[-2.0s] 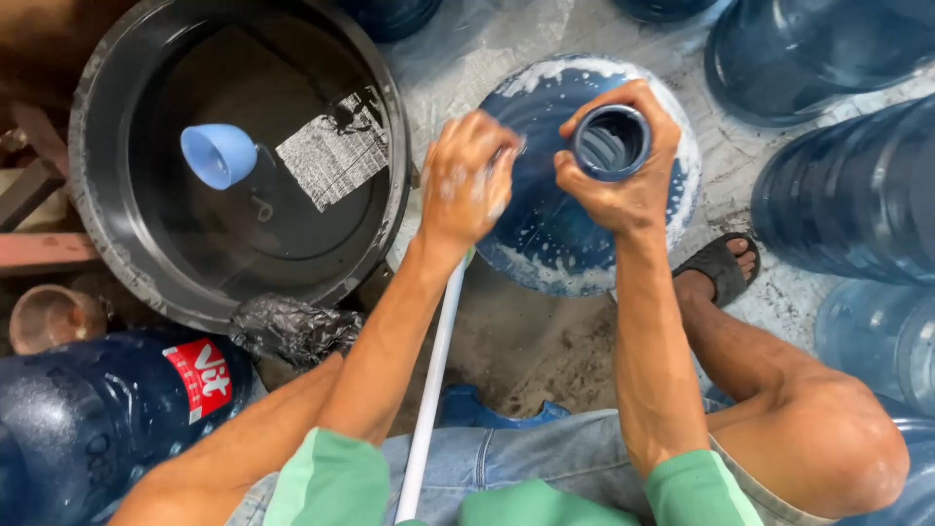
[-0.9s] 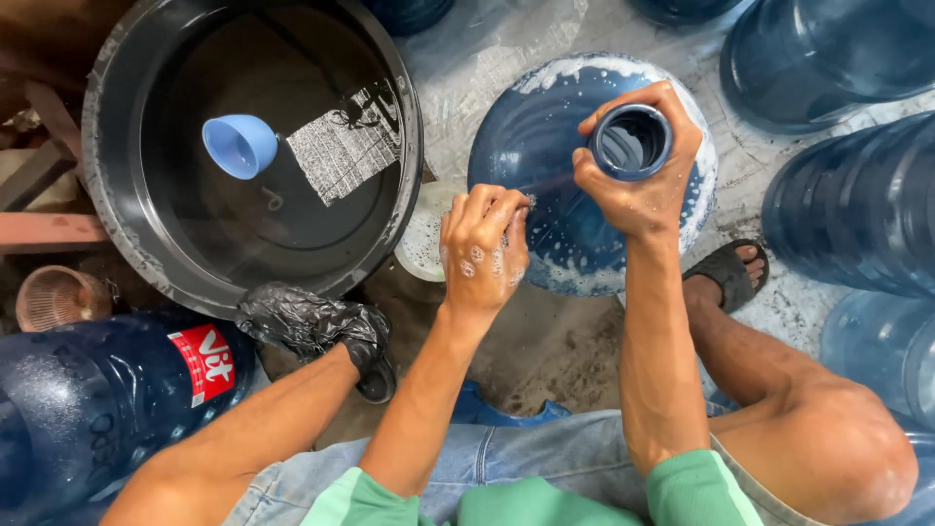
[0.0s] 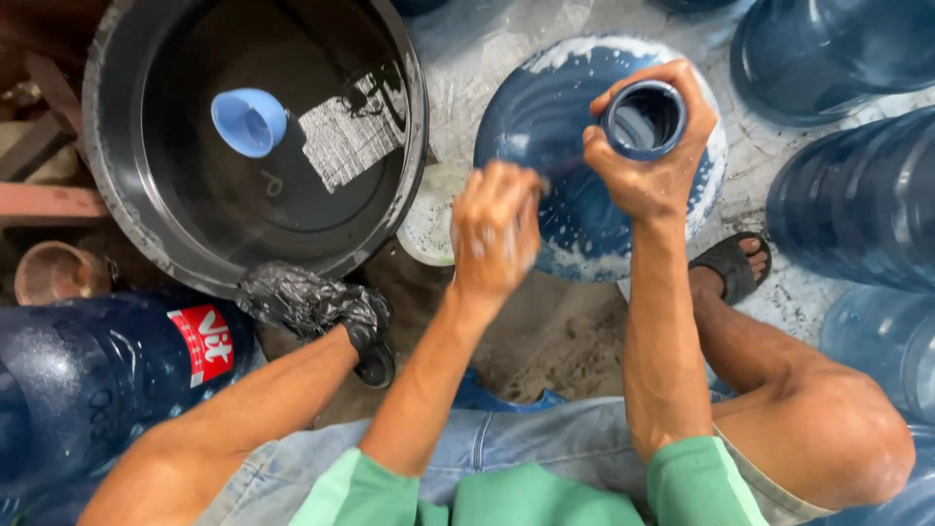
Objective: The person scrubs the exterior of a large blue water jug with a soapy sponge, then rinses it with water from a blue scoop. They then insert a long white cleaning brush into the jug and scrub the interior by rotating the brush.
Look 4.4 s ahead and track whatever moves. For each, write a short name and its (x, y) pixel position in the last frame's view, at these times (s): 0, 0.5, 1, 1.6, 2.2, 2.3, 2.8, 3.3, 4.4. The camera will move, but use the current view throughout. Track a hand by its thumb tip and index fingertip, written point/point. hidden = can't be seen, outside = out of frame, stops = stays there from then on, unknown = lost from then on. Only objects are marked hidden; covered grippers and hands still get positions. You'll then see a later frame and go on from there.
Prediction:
large soapy blue water jug: (600, 156) (596, 162) (591, 150) (592, 158) (627, 149) (623, 148) (625, 147) (623, 152) (613, 154)
steel wool scouring sponge: (535, 187) (527, 157) (436, 197) (450, 232) (548, 120) (530, 169) (542, 104) (524, 121) (525, 92)
left hand: (531, 189)/(541, 195) (524, 161)/(533, 159) (449, 189)/(451, 188) (464, 219)/(463, 214) (553, 114)/(544, 132) (531, 168)/(541, 160) (531, 108)/(545, 105) (534, 120)/(544, 121) (514, 106)/(532, 107)

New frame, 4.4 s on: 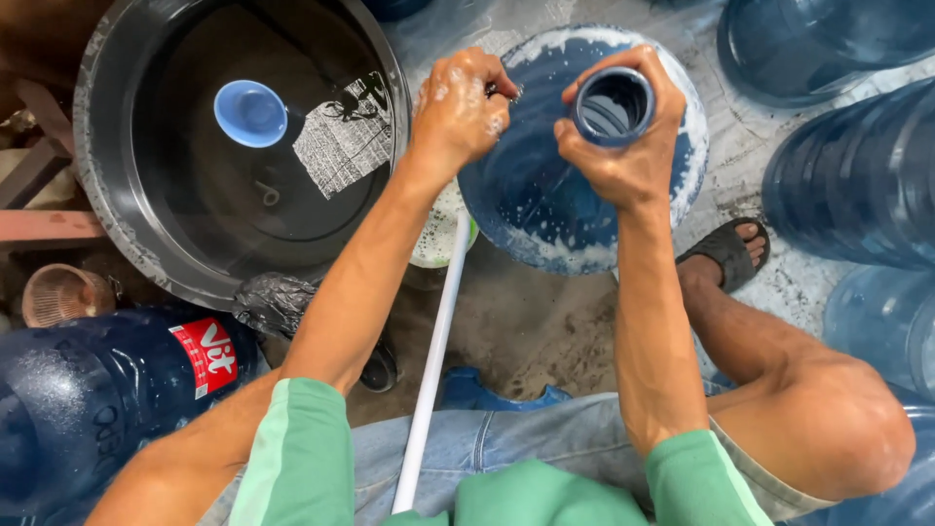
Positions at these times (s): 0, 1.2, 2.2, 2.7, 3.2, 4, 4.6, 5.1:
large soapy blue water jug: (584, 149) (578, 149) (570, 151) (569, 145) (577, 143) (569, 137) (558, 156) (553, 161)
steel wool scouring sponge: (501, 91) (494, 104) (456, 224) (489, 160) (527, 151) (536, 172) (519, 90) (525, 78)
left hand: (491, 105)/(510, 105) (492, 102)/(508, 106) (479, 192)/(489, 194) (496, 161)/(488, 131) (511, 131)/(515, 140) (535, 181)/(522, 113) (509, 69)/(481, 25) (525, 46)/(505, 4)
right hand: (561, 120)/(584, 88) (559, 117)/(579, 85) (561, 107)/(587, 82) (558, 107)/(583, 77) (560, 109)/(589, 78) (558, 102)/(576, 87) (540, 127)/(560, 109) (546, 136)/(559, 118)

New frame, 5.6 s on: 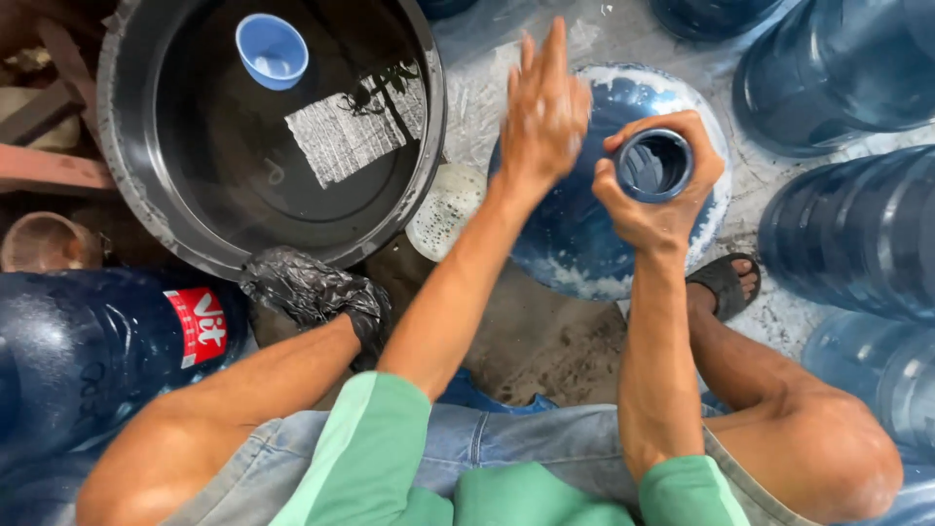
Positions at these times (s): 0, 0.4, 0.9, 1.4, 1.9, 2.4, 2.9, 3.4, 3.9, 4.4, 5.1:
large soapy blue water jug: (612, 178) (614, 195) (621, 180) (582, 180) (602, 131) (641, 140) (673, 148) (701, 155) (716, 177) (695, 183) (673, 215)
steel wool scouring sponge: (576, 111) (562, 109) (501, 218) (445, 214) stops
light blue plastic scoop: (272, 51) (272, 51) (272, 51) (272, 51) (272, 51) (276, 60) (371, 175) stops
left hand: (580, 81)/(554, 23) (567, 87)/(542, 32) (476, 191)/(469, 155) (421, 217)/(434, 219) (319, 78)/(303, 115) (269, 99)/(246, 86) (392, 127)/(389, 114) (464, 235)/(456, 230) (448, 232)/(446, 242) (468, 230)/(451, 217) (460, 211)/(452, 215)
right hand: (606, 156)/(630, 139) (595, 175)/(617, 159) (644, 141)/(672, 125) (636, 146)/(666, 124) (652, 60)/(690, 29) unknown

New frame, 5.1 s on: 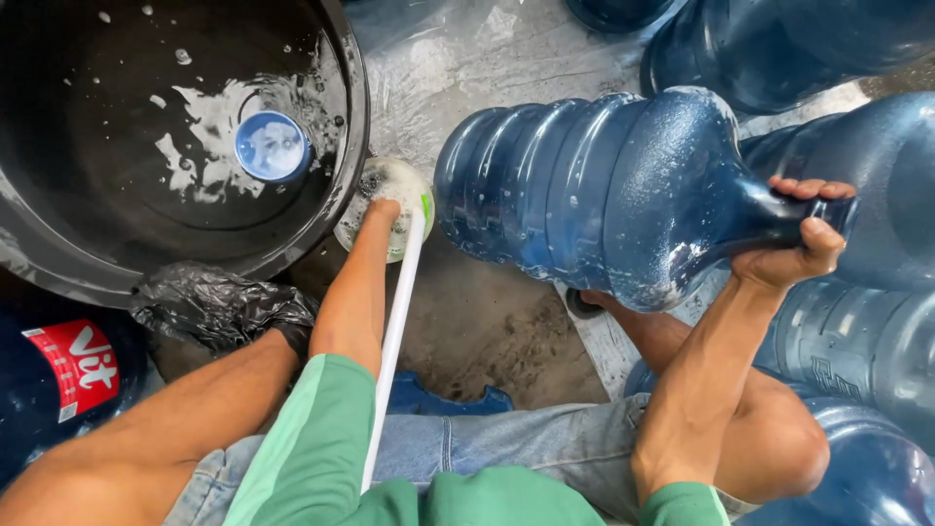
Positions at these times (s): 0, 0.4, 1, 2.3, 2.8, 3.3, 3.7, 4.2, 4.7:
large soapy blue water jug: (614, 194) (614, 193) (621, 198) (640, 180) (660, 169) (633, 148) (642, 113) (610, 117) (599, 171)
small hand scrub brush: hidden hidden (376, 192) (397, 200) (489, 146) (657, 85) (566, 121) (526, 131) (507, 159)
left hand: (393, 205)/(384, 209) (382, 205)/(386, 175) (394, 197)/(362, 206) (412, 198)/(384, 192) (491, 170)/(477, 119) (659, 127)/(676, 52) (581, 148)/(571, 87) (551, 171)/(551, 111) (527, 182)/(491, 119)
right hand: (811, 224)/(825, 195) (807, 223)/(824, 192) (814, 226)/(828, 195) (802, 196)/(819, 175) (794, 172)/(817, 158) (734, 124)/(758, 122) (638, 82)/(677, 69) (620, 90)/(656, 81) (704, 192)/(733, 159)

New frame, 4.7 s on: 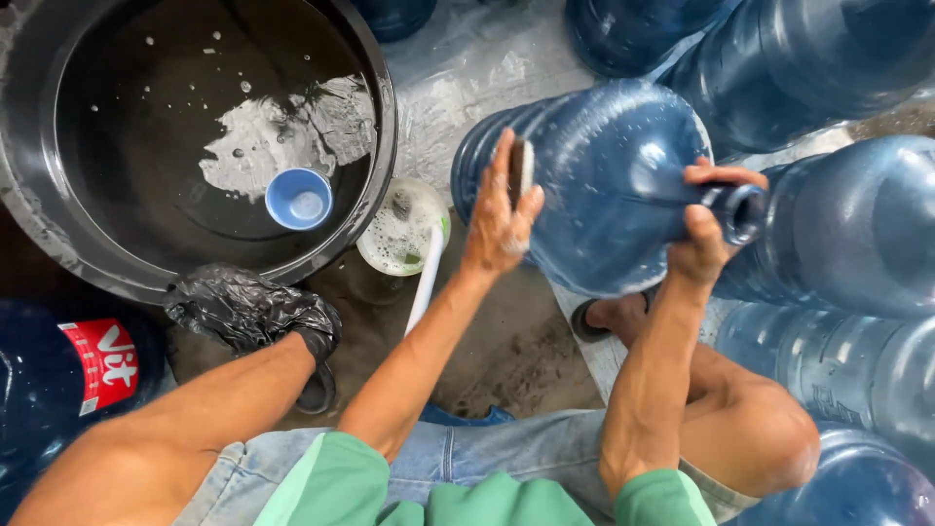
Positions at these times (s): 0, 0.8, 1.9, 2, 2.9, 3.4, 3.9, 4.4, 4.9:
large soapy blue water jug: (602, 184) (641, 188) (640, 202) (636, 214) (648, 207) (633, 225) (629, 230) (627, 229) (632, 222)
small hand scrub brush: (520, 172) (505, 338) (565, 219) (570, 195) (573, 209) (564, 254) (577, 211) (600, 173) (551, 195)
left hand: (537, 194)/(507, 138) (511, 324)/(502, 300) (576, 223)/(562, 182) (585, 194)/(573, 150) (591, 200)/(573, 159) (577, 256)/(556, 211) (595, 213)/(582, 163) (619, 184)/(611, 129) (572, 197)/(557, 155)
right hand: (694, 202)/(719, 176) (804, 203)/(790, 211) (782, 231)/(803, 226) (774, 245)/(799, 236) (780, 250)/(804, 241) (795, 273)/(807, 265) (788, 252)/(806, 246) (788, 264)/(808, 251) (801, 258)/(809, 247)

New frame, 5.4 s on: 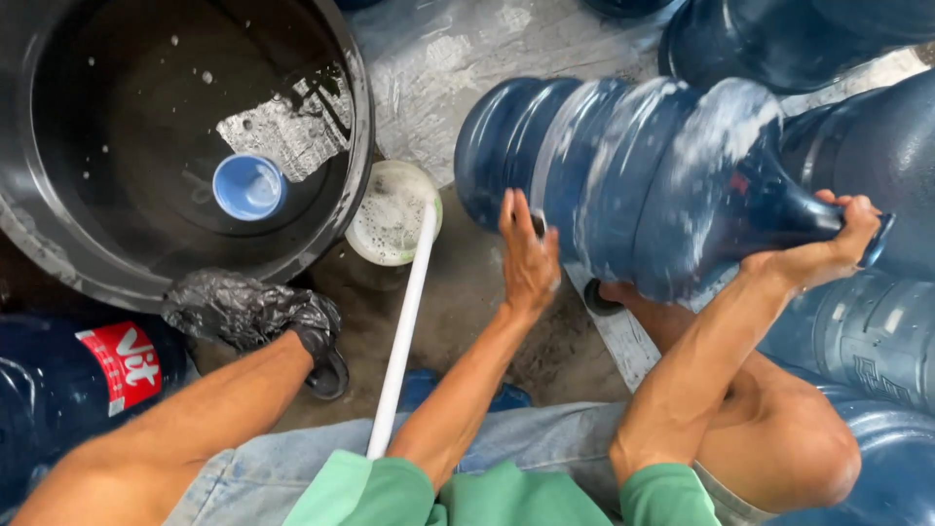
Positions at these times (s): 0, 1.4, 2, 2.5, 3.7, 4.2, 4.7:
large soapy blue water jug: (650, 180) (629, 224) (626, 228) (627, 232) (619, 233) (638, 248) (626, 265)
small hand scrub brush: (536, 225) (512, 211) (396, 214) (452, 174) (477, 114) (531, 179) (502, 196)
left hand: (554, 227)/(521, 191) (538, 253)/(470, 180) (415, 198)/(385, 223) (484, 169)/(436, 153) (539, 121)/(507, 98) (563, 184)/(537, 147) (529, 198)/(504, 161)
right hand: (860, 208)/(841, 215) (830, 270)/(834, 265) (817, 287)/(828, 277) (815, 305)/(813, 297) (803, 308)/(818, 296) (834, 307)/(884, 284) (809, 313)/(851, 306)

